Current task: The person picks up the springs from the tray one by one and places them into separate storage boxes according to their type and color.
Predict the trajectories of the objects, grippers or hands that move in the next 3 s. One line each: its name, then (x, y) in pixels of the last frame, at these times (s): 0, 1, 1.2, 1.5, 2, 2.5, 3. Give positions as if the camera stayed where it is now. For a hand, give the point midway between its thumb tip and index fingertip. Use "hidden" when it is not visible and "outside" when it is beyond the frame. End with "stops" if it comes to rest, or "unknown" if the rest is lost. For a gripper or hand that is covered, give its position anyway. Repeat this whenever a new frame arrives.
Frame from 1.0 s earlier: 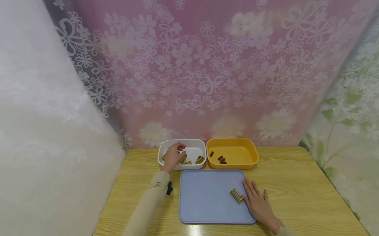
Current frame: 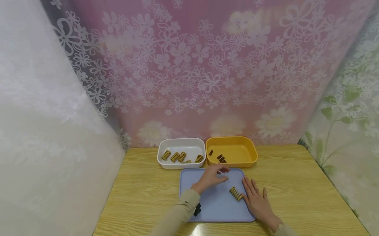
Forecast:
large yellow coil spring: (236, 193) (234, 194) (233, 193) (227, 183) (216, 173) (197, 155) (193, 152)
left hand: (233, 174) (242, 196) (241, 194) (235, 184) (224, 173) (205, 155) (198, 151)

